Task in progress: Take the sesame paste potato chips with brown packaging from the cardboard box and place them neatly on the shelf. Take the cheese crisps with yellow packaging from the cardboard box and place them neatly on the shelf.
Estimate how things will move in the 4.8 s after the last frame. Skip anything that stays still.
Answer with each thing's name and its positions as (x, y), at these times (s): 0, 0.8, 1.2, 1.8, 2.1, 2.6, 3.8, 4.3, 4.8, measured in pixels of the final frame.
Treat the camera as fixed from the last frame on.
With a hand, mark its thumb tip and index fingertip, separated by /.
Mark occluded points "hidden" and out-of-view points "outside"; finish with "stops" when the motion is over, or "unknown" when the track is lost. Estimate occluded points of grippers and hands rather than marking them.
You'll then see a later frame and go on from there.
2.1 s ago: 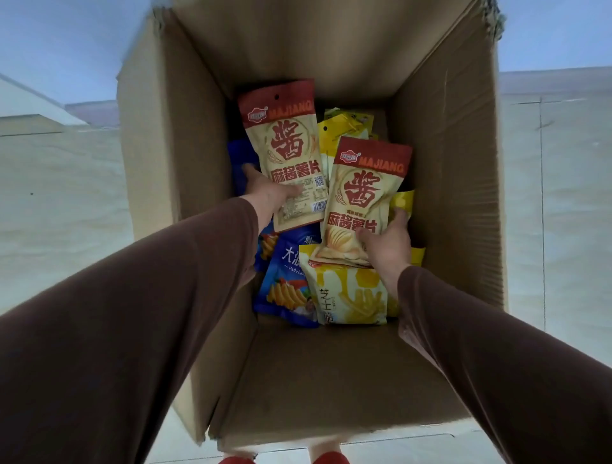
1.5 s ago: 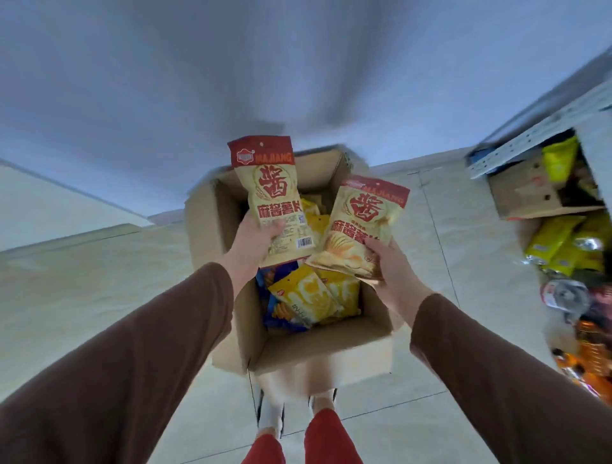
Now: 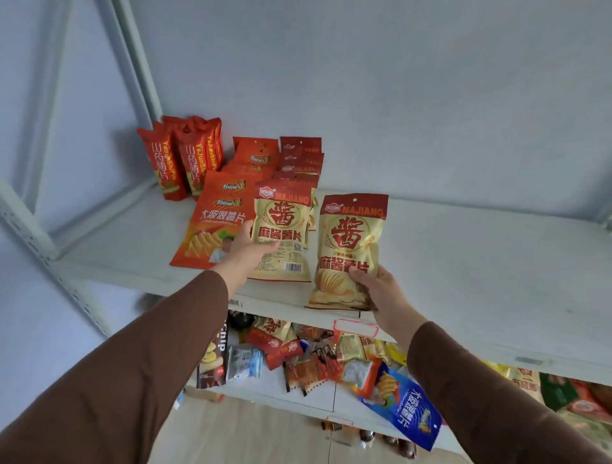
brown and cream sesame chip bag: (282, 232) (285, 215) (290, 188) stops
brown and cream sesame chip bag: (348, 251) (323, 220) (283, 238) (278, 237) stops
left hand: (282, 243)/(258, 220) (282, 227)/(257, 210) (248, 212)/(245, 198) (247, 226)/(245, 215) (240, 235)/(238, 223) (166, 322)/(164, 305) outside outside outside
right hand: (347, 271)/(349, 267) (325, 236)/(328, 231) (286, 248)/(295, 245) (281, 249)/(296, 242) (287, 246)/(309, 236) (210, 321)/(209, 307) outside outside outside

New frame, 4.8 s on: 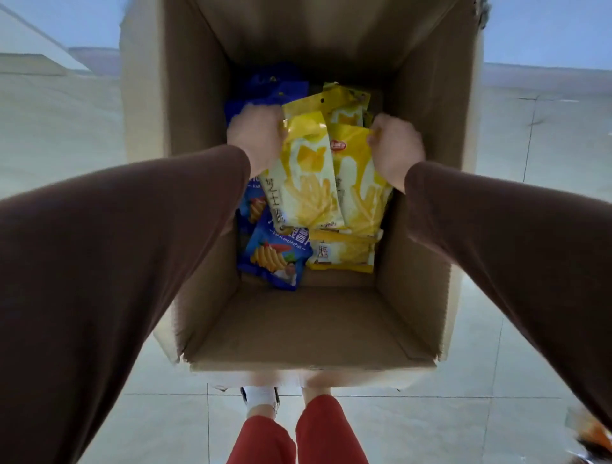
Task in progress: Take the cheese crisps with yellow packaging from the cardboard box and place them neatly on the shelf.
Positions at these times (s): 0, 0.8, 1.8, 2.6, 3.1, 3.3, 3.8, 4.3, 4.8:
left hand: (283, 128)/(280, 122) (302, 181)/(250, 168) unknown
right hand: (378, 135)/(374, 134) (352, 186)/(385, 178) unknown

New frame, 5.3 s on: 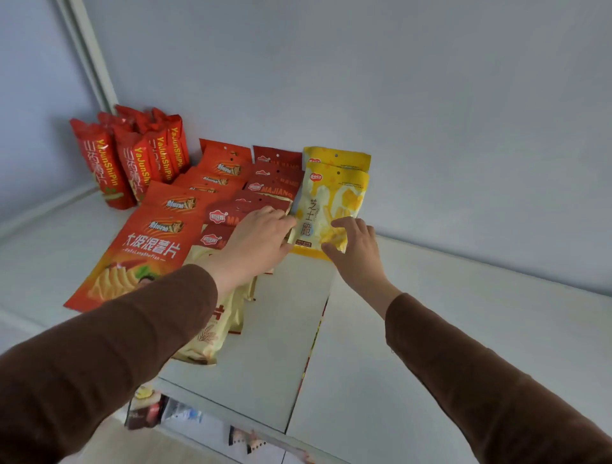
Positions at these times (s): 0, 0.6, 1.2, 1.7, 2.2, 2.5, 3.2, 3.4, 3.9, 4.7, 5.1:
yellow cheese crisp bag: hidden hidden outside outside outside outside outside outside outside outside (74, 452)
left hand: (292, 241)/(292, 226) outside unknown
right hand: (325, 243)/(334, 224) outside unknown

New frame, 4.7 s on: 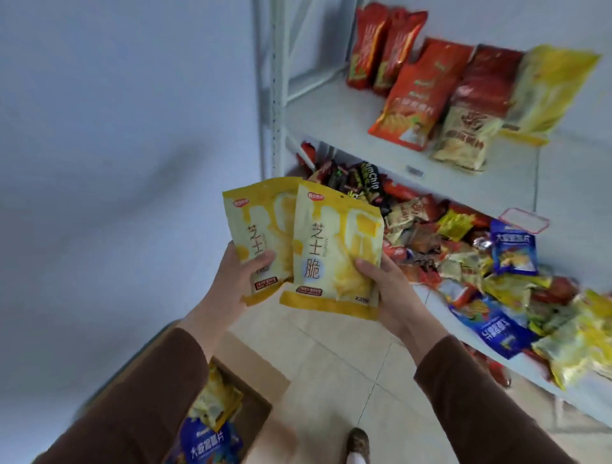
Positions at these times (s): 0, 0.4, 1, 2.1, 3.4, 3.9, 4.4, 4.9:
yellow cheese crisp bag: (336, 251) (532, 194) (609, 139) (602, 124) (583, 101) stops
yellow cheese crisp bag: (263, 237) (453, 171) (547, 111) (537, 107) (557, 86) stops
left hand: (279, 256)/(265, 240) (478, 189)/(460, 166) (561, 123)/(550, 108) (536, 111)/(537, 90) (514, 113)/(516, 97) (425, 193)/(416, 174) (260, 353)/(242, 330) (176, 431)/(165, 420)
right hand: (355, 261)/(351, 249) (546, 210)/(534, 207) outside/(606, 157) (601, 141)/(598, 139) (554, 116)/(564, 106) (466, 191)/(458, 175) (308, 328)/(294, 305) (210, 392)/(212, 373)

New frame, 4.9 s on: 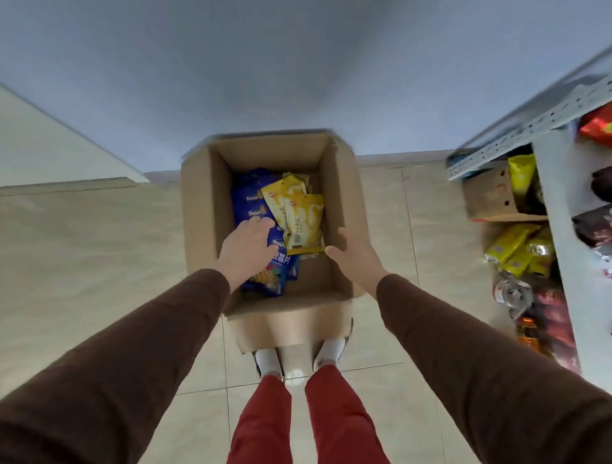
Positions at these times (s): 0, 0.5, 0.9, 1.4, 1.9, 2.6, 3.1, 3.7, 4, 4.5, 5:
yellow cheese crisp bag: (305, 223) (305, 223) (304, 224) (302, 214) outside hidden hidden hidden hidden hidden hidden
yellow cheese crisp bag: (282, 198) (282, 198) (283, 200) (272, 194) outside hidden hidden hidden hidden hidden hidden
left hand: (275, 246)/(272, 225) (278, 229)/(269, 221) (284, 216)/(279, 215) (266, 205)/(270, 201) (592, 146)/(551, 107) unknown
right hand: (330, 246)/(341, 227) (310, 225)/(320, 226) (305, 228)/(319, 228) (301, 221)/(308, 220) outside unknown

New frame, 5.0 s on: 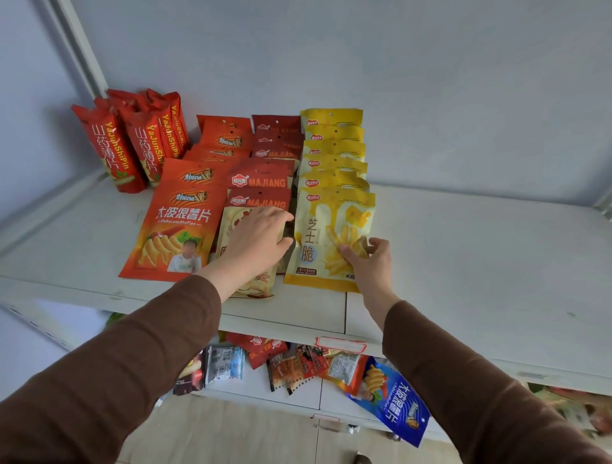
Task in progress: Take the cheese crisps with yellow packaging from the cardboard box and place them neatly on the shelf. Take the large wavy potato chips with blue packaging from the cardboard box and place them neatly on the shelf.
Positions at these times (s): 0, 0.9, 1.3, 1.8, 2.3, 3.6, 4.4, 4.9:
yellow cheese crisp bag: (330, 238) (334, 277) stops
blue wavy potato chip bag: outside outside outside outside outside outside outside (401, 443)
blue wavy potato chip bag: outside outside outside outside outside outside outside (237, 385)
left hand: (290, 235)/(290, 214) outside outside outside outside outside outside (198, 447)/(209, 430)
right hand: (344, 242)/(368, 240) outside outside outside outside outside outside (439, 411)/(417, 401)

